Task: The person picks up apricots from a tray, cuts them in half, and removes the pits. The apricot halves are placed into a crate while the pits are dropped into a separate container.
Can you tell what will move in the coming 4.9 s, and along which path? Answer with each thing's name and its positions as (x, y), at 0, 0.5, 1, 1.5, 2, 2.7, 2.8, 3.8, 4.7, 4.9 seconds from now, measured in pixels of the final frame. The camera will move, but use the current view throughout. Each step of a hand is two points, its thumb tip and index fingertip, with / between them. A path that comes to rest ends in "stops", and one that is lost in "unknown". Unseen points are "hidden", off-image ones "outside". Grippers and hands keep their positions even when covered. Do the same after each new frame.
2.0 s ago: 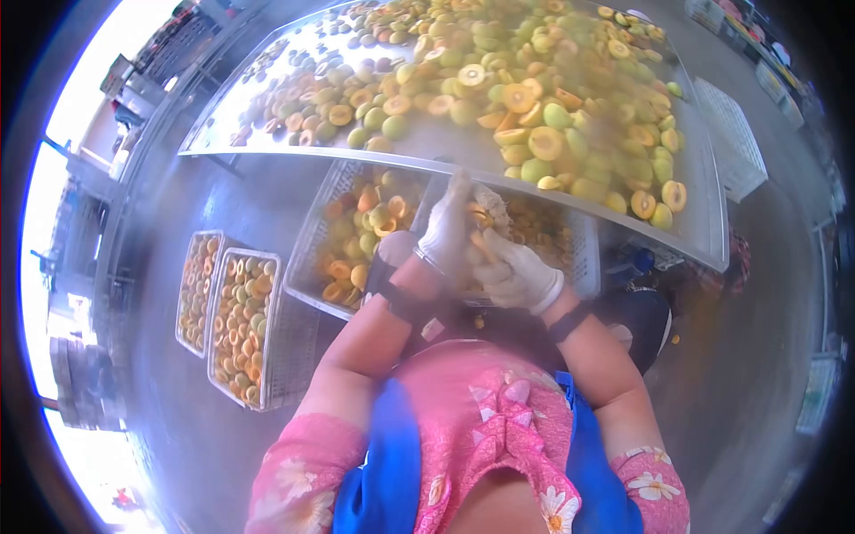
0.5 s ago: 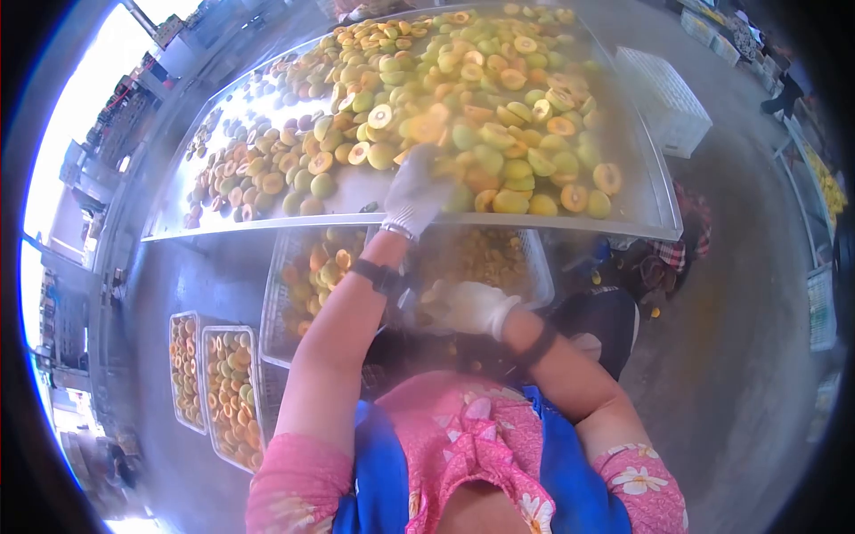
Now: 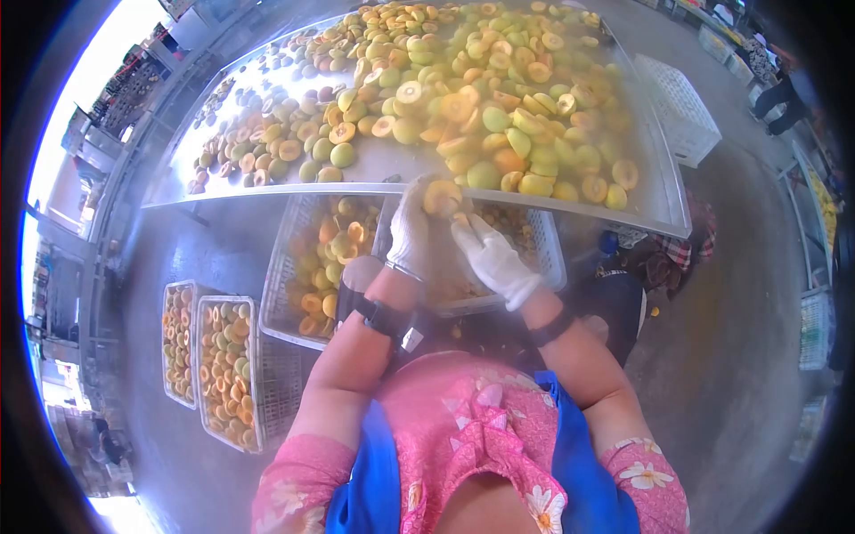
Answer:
small pitting knife with orange handle: (462, 222) (456, 225) (454, 222) (448, 232) (447, 232) hidden hidden (423, 258) (448, 265) (453, 266)
yellow apricot half: (442, 199) (445, 210) (439, 205) (440, 210) (439, 213) (444, 231) (443, 233) hidden hidden hidden
yellow-orange apricot half: hidden hidden hidden hidden hidden hidden hidden (395, 135) (391, 193) (388, 204)
left hand: (424, 184)/(437, 179) (430, 195)/(446, 192) (417, 187)/(440, 186) (407, 174)/(439, 189) (407, 183)/(438, 193) (450, 202)/(456, 231) (455, 211)/(458, 237) (412, 151)/(411, 122) (365, 179)/(393, 176) (355, 194)/(381, 186)
right hand: (455, 226)/(454, 226) (450, 229)/(449, 222) (447, 226)/(445, 217) (445, 230)/(434, 223) (442, 230)/(442, 231) (441, 250)/(436, 273) (443, 251)/(439, 278) (424, 269)/(425, 284) (465, 291)/(477, 290) (450, 271)/(462, 269)

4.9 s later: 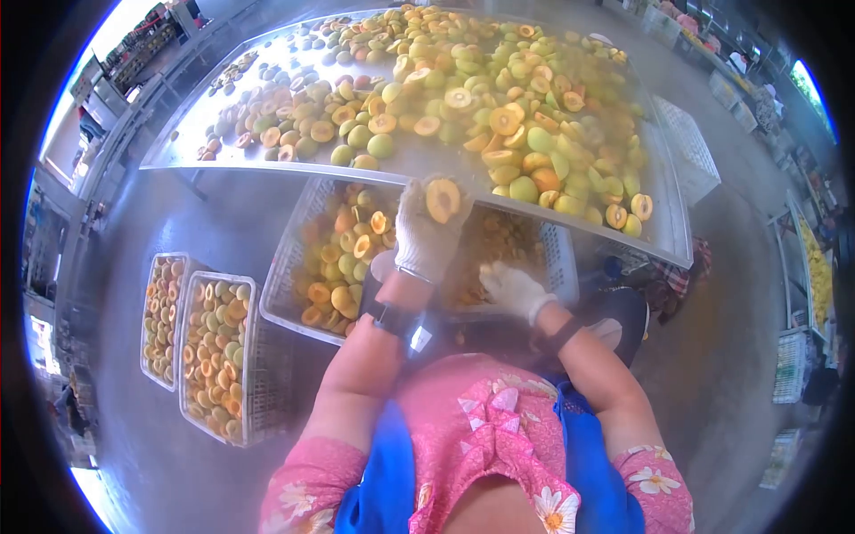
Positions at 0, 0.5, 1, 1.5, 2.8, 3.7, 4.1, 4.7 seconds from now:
small pitting knife with orange handle: (486, 271) (463, 233) (456, 253) (468, 263) hidden (507, 206) (522, 210) (548, 218)
yellow-orange apricot half: (444, 199) (450, 219) (443, 237) (459, 241) hidden hidden hidden hidden
orange apricot half: hidden hidden hidden hidden hidden hidden (496, 165) (532, 207)
left hand: (412, 184)/(439, 181) (422, 200)/(451, 204) (409, 210)/(444, 216) (431, 211)/(458, 222) (437, 141)/(441, 143) (471, 142)/(469, 139) (506, 171)/(506, 157) (532, 190)/(536, 183)
right hand: (485, 275)/(492, 274) (458, 241)/(466, 241) (449, 259)/(457, 251) (460, 268)/(455, 265) (516, 215)/(520, 240) (512, 207)/(495, 230) (520, 230)/(505, 220) (551, 221)/(538, 218)

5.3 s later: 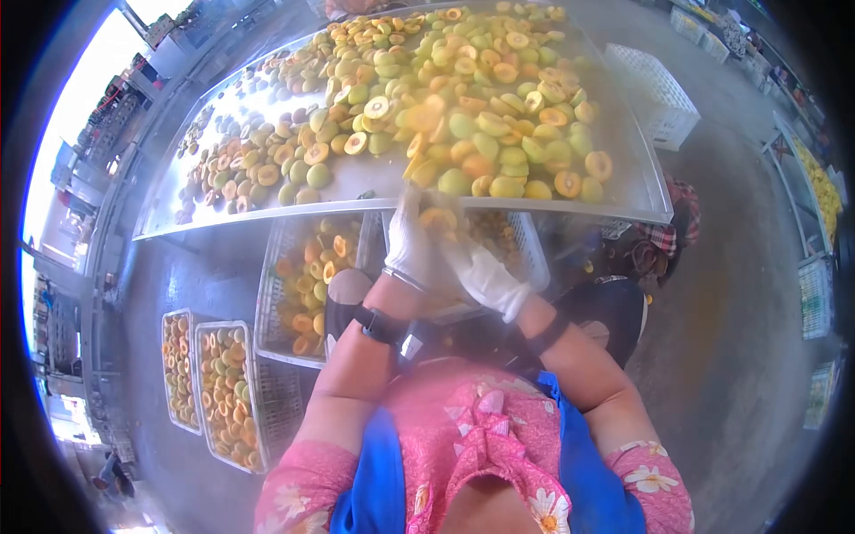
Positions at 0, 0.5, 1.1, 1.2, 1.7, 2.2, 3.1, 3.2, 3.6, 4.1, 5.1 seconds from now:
small pitting knife with orange handle: (449, 240) (445, 241) (440, 242) (438, 237) (448, 227) (432, 229) (440, 236) (438, 237) (434, 249) (436, 248) (440, 244)
yellow-orange apricot half: hidden hidden hidden hidden (407, 164) (394, 184) (423, 227) (425, 225) (427, 230) (430, 241) hidden
left hand: (414, 188)/(444, 201) (440, 195)/(452, 225) (322, 207)/(327, 202) (332, 196)/(331, 184) (410, 179)/(412, 156) (380, 172)/(392, 167) (415, 221)/(432, 202) (413, 220)/(428, 205) (404, 199)/(429, 214) (429, 210)/(444, 239) (318, 213)/(322, 208)
right hand: (447, 241)/(446, 239) (445, 251)/(430, 261) (449, 235)/(439, 258) (448, 230)/(439, 254) (455, 220)/(439, 245) (437, 223)/(426, 243) (436, 237)/(434, 236) (434, 240)/(431, 241) (429, 250)/(422, 263) (429, 257)/(430, 286) (449, 233)/(432, 252)

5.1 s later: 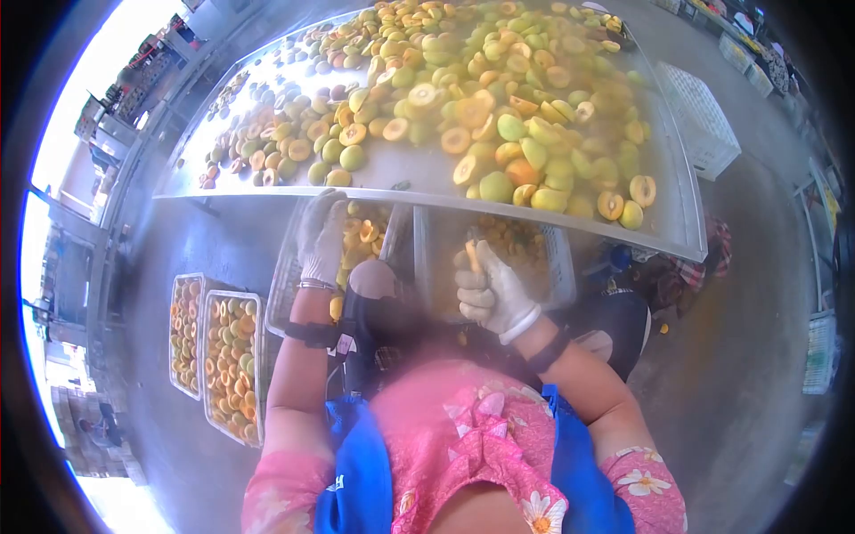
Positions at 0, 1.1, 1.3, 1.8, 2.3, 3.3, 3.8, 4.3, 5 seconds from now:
small pitting knife with orange handle: (473, 254) (480, 230) (475, 234) (471, 243) (465, 262) (472, 245) (481, 232) (464, 230) (472, 235)
yellow apricot half: (466, 170) (449, 200) (455, 216) (460, 222) (465, 241) hidden hidden hidden hidden
orange apricot half: (456, 140) (456, 140) (456, 140) (456, 140) (456, 140) (456, 140) (449, 137) (442, 200) (461, 219)
left hand: (348, 201)/(353, 195) (447, 192)/(454, 182) (444, 204)/(454, 197) (442, 208)/(457, 203) (449, 202)/(474, 229) (406, 163)/(399, 151) (452, 136)/(441, 127) (420, 185)/(437, 176) (440, 195)/(463, 199)
right hand: (484, 242)/(464, 261) (476, 238)/(471, 240) (472, 241)/(471, 237) (466, 247)/(461, 244) (461, 262)/(453, 266) (482, 233)/(462, 250) (490, 223)/(469, 233) (462, 237)/(462, 237) (471, 239)/(470, 229)

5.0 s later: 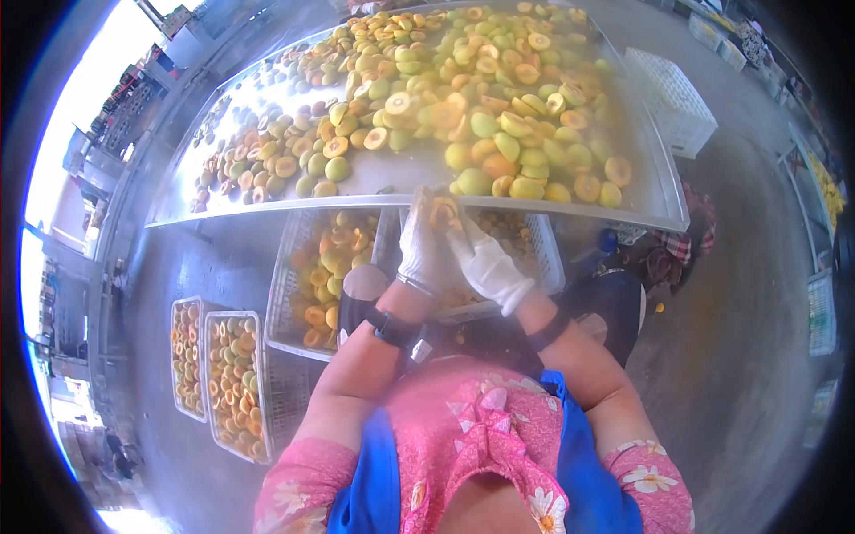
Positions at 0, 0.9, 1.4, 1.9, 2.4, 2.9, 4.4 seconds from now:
small pitting knife with orange handle: (454, 226) (452, 249) (443, 261) (450, 252) (473, 237) (473, 228) (423, 248)
orange apricot half: (442, 212) (447, 229) (446, 239) hidden hidden hidden hidden
green-skinned apricot half: (473, 183) (473, 183) (473, 183) (473, 183) (480, 182) (429, 178) (421, 231)
left hand: (420, 192)/(442, 194) (422, 194)/(450, 215) (442, 202)/(459, 235) (347, 196)/(356, 195) (489, 191)/(489, 173) (409, 158)/(430, 162) (389, 220)/(415, 215)
right hand: (453, 229)/(452, 222) (449, 252)/(447, 247) (447, 254)/(444, 281) (462, 246)/(449, 268) (484, 226)/(464, 250) (477, 226)/(466, 240) (415, 254)/(423, 248)

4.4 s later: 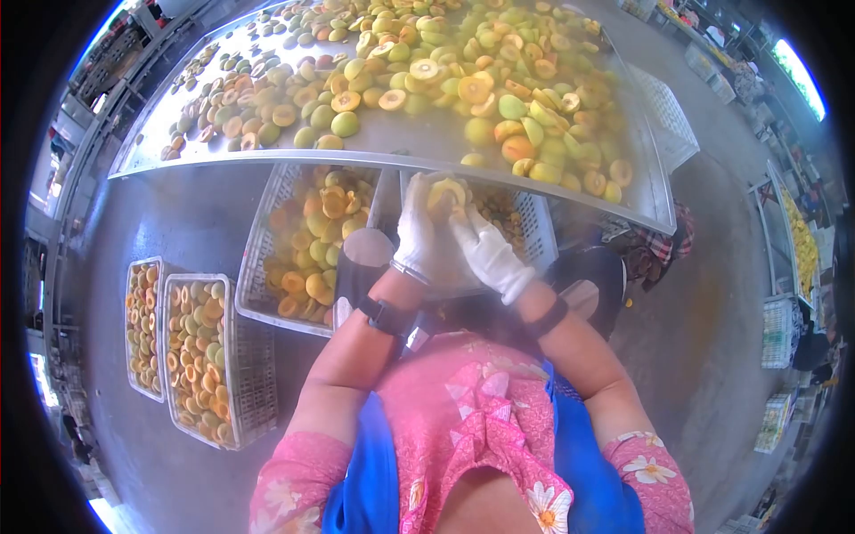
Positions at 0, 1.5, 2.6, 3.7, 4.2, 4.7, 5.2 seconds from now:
small pitting knife with orange handle: (458, 214) (457, 226) (432, 213) (448, 246) (462, 257) (497, 228) (527, 197)
green-skinned apricot half: (446, 198) (434, 210) (423, 194) (452, 233) (474, 234) hidden hidden
left hand: (421, 180)/(445, 179) (403, 187)/(433, 181) (402, 190)/(417, 177) (440, 191)/(464, 210) (477, 201)/(485, 226) (348, 159)/(356, 158) (499, 166)/(469, 147)
right hand: (454, 217)/(453, 214) (453, 233)/(464, 228) (430, 218)/(426, 225) (454, 251)/(441, 268) (468, 246)/(465, 277) (504, 218)/(488, 236) (535, 187)/(516, 202)

